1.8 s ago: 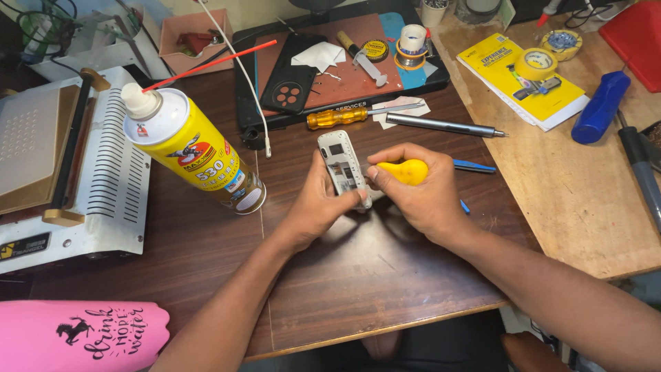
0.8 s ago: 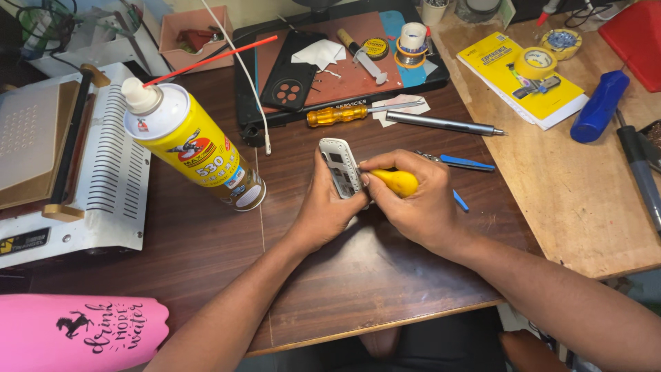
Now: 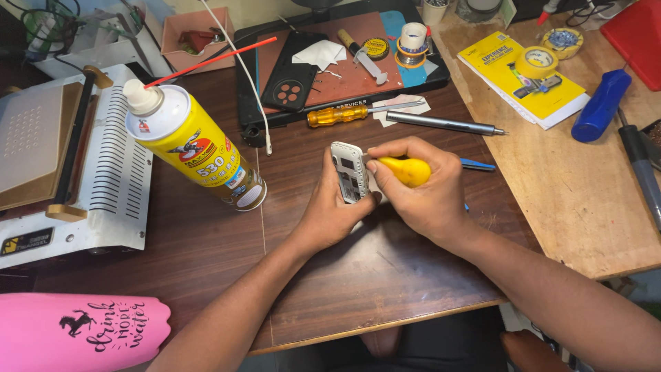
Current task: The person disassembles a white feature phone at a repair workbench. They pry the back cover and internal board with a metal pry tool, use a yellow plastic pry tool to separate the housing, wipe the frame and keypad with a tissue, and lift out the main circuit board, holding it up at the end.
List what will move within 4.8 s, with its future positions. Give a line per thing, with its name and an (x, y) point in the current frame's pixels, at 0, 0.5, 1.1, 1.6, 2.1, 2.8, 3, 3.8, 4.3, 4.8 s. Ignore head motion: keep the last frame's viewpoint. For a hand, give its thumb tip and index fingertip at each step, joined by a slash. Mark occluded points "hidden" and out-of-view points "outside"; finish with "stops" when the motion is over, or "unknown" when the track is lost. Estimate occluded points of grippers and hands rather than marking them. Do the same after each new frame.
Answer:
yellow-handled pry tool: (404, 170) (406, 171) (424, 143) (416, 148) (413, 153) (394, 171) (388, 178) (380, 186) (380, 184) (393, 170)
white phone front cover with keypad: (354, 175) (355, 170) (337, 165) (341, 176) (340, 176) (336, 167) (330, 166) (317, 166) (317, 168) (303, 164)
white phone body with circuit board: (350, 175) (349, 170) (336, 167) (342, 177) (341, 178) (337, 168) (332, 167) (325, 164) (326, 166) (325, 161)
left hand: (375, 197)/(351, 155) (378, 187)/(347, 145) (311, 142)/(356, 142) (368, 185)/(357, 137) (369, 188)/(353, 132) (349, 162)/(344, 140) (354, 165)/(340, 148) (343, 157)/(338, 156) (343, 161)/(339, 154) (315, 146)/(327, 131)
right hand: (373, 166)/(373, 154) (375, 164)/(376, 153) (389, 146)/(390, 133) (387, 147)/(383, 137) (382, 152)/(379, 143) (363, 178)/(361, 171) (359, 184)/(358, 179) (354, 194)/(349, 188) (356, 193)/(350, 189) (368, 178)/(365, 173)

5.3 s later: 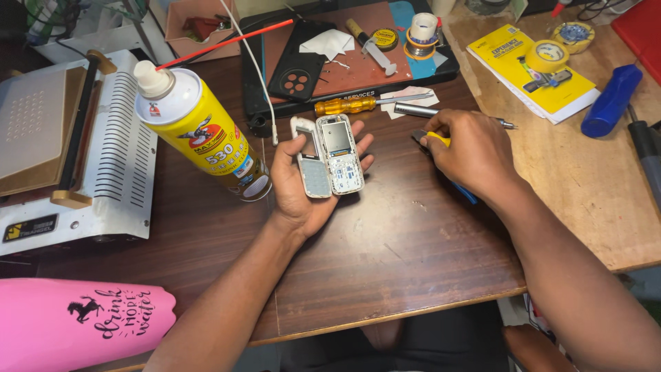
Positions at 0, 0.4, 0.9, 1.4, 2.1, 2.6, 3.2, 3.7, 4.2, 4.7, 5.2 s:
white phone front cover with keypad: (311, 158) (312, 158) (310, 171) (326, 197) (317, 195) stops
white phone body with circuit board: (340, 155) (347, 157) (367, 199) (374, 209) (381, 209) (381, 231) (379, 235) (380, 234) (380, 235) (376, 238) (374, 239)
white tissue: (408, 100) (408, 100) (408, 100) (408, 100) (402, 97) (437, 198) (398, 205) (400, 215) (396, 206) (387, 218) (391, 222)
left hand: (299, 134)/(345, 118) (299, 135)/(349, 117) (292, 143)/(333, 146) (316, 167)/(302, 177) (394, 240)/(360, 191) (384, 264)/(349, 220) (384, 264)/(357, 226) stops
right hand: (426, 144)/(433, 136) (376, 172)/(372, 156) (384, 214)/(380, 191) (403, 177)/(405, 172) (412, 76)/(422, 78) (436, 163)/(445, 161) (389, 283)/(387, 209) (394, 291)/(387, 218) (392, 277)/(389, 205) (398, 285)/(388, 218) (391, 296)/(384, 223)

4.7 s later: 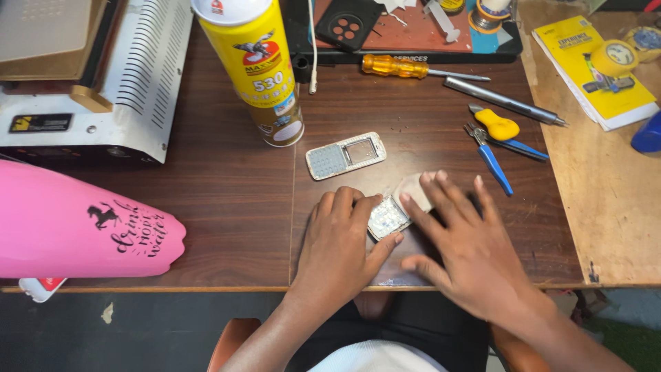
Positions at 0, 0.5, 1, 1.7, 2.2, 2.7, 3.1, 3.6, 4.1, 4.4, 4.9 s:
white phone front cover with keypad: (346, 156) (346, 156) (346, 156) (346, 156) (346, 156) (340, 155) (347, 171) stops
white tissue: (415, 192) (420, 197) (438, 197) (419, 191) (422, 176) (349, 159) (356, 173) (360, 170) (355, 169) (358, 171) (364, 166)
left hand: (397, 241)/(376, 196) (398, 241)/(376, 197) (398, 242)/(376, 199) (397, 241)/(375, 197) (399, 241)/(377, 195) (348, 194)/(334, 163) (350, 195)/(336, 184) (347, 194)/(339, 184) (346, 196)/(335, 173) (346, 195)/(324, 161) (345, 196)/(324, 162)
right hand: (404, 262)/(407, 195) (395, 271)/(404, 199) (412, 266)/(424, 195) (395, 264)/(404, 191) (415, 232)/(422, 170) (350, 214)/(351, 147) (369, 179)/(362, 167) (368, 174)/(360, 166) (364, 173)/(357, 165) (370, 170)/(363, 164) (373, 173)/(363, 156)

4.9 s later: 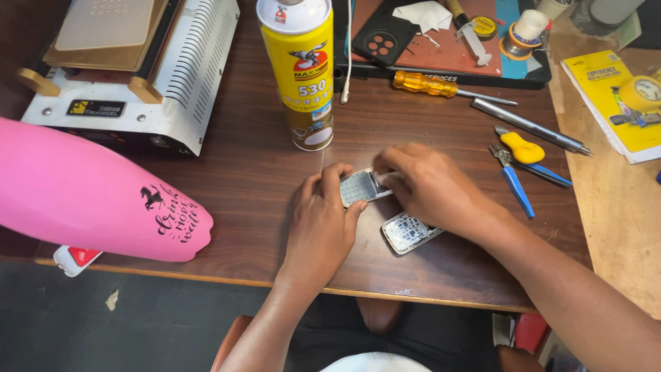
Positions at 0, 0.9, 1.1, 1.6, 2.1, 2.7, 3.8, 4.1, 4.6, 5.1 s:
white phone front cover with keypad: (373, 184) (370, 184) (370, 185) (367, 185) (365, 189) (371, 185) (374, 184) (373, 181) (370, 184) (360, 190)
white tissue: (385, 178) (370, 175) (369, 176) (365, 186) (359, 181) (365, 186) (367, 174) (368, 167) hidden hidden
left hand: (363, 205)/(346, 170) (364, 204)/(345, 159) (363, 204)/(344, 157) (362, 207)/(336, 154) (358, 208)/(333, 148) (365, 205)/(338, 152) stops
right hand: (392, 186)/(385, 168) (372, 179)/(366, 147) (370, 179)/(367, 144) (359, 194)/(356, 148) (357, 181)/(355, 144) (365, 177)/(361, 152) (378, 177)/(373, 161) (379, 171)/(377, 162) (367, 177)/(367, 168) (358, 193)/(351, 184)

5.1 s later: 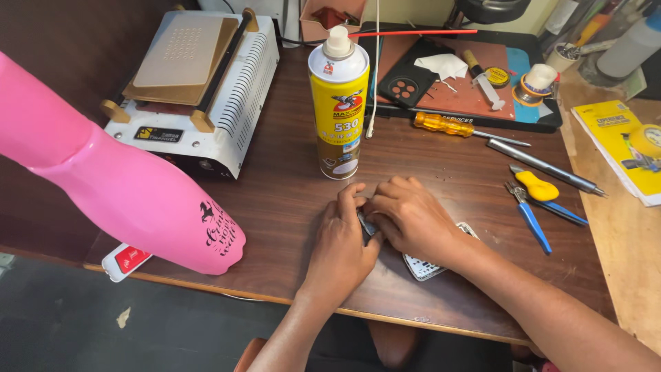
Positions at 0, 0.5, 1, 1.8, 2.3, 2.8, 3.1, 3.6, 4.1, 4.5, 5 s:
white phone front cover with keypad: (378, 219) (381, 219) (392, 210) (396, 210) (398, 210) (397, 210) (397, 210) (398, 210) (396, 209) (396, 211) (389, 209)
white tissue: hidden hidden hidden (409, 211) (410, 218) (409, 204) (409, 196) (420, 209) (413, 196) (410, 211) (402, 196)
left hand: (378, 238)/(360, 185) (380, 236)/(363, 185) (386, 235)/(368, 187) (386, 234)/(366, 192) (386, 234)/(368, 197) (385, 235)/(368, 201) (385, 234)/(367, 201) (387, 232)/(369, 204) (387, 233)/(368, 203) (386, 233)/(367, 203) (382, 232)/(362, 203)
right hand: (376, 222)/(370, 213) (377, 213)/(367, 203) (391, 227)/(385, 224) (408, 214)/(403, 211) (401, 215)/(401, 211) (411, 197)/(409, 196) (414, 198)/(411, 194) (431, 213)/(430, 209) (416, 196)/(415, 195) (420, 212)/(416, 209) (406, 196)/(406, 194)

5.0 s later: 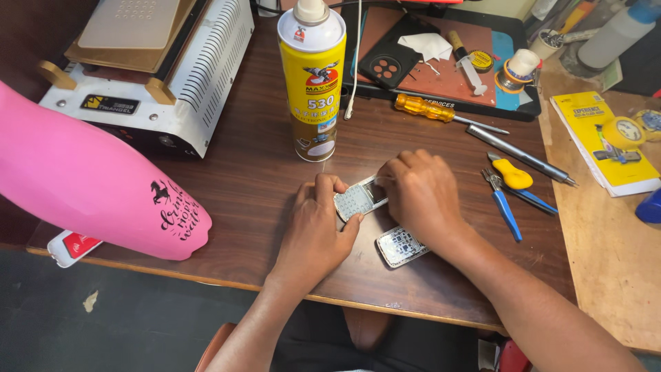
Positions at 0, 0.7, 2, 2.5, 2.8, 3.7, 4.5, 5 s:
white tissue: (380, 182) (435, 142) (390, 173) (390, 200) (386, 177) (390, 199) (395, 201) (396, 201)
left hand: (359, 217)/(339, 187) (358, 220)/(328, 194) (364, 220)/(345, 172) (362, 221)/(347, 172) (362, 221)/(350, 174) (364, 220)/(347, 171) (366, 226)/(351, 173) (367, 226)/(351, 174)
right hand: (384, 181)/(384, 179) (443, 133)/(444, 129) (391, 170)/(374, 175) (421, 148)/(377, 189) (433, 132)/(371, 173) (402, 159)/(371, 184) (406, 173)/(374, 194) (406, 171)/(373, 193)

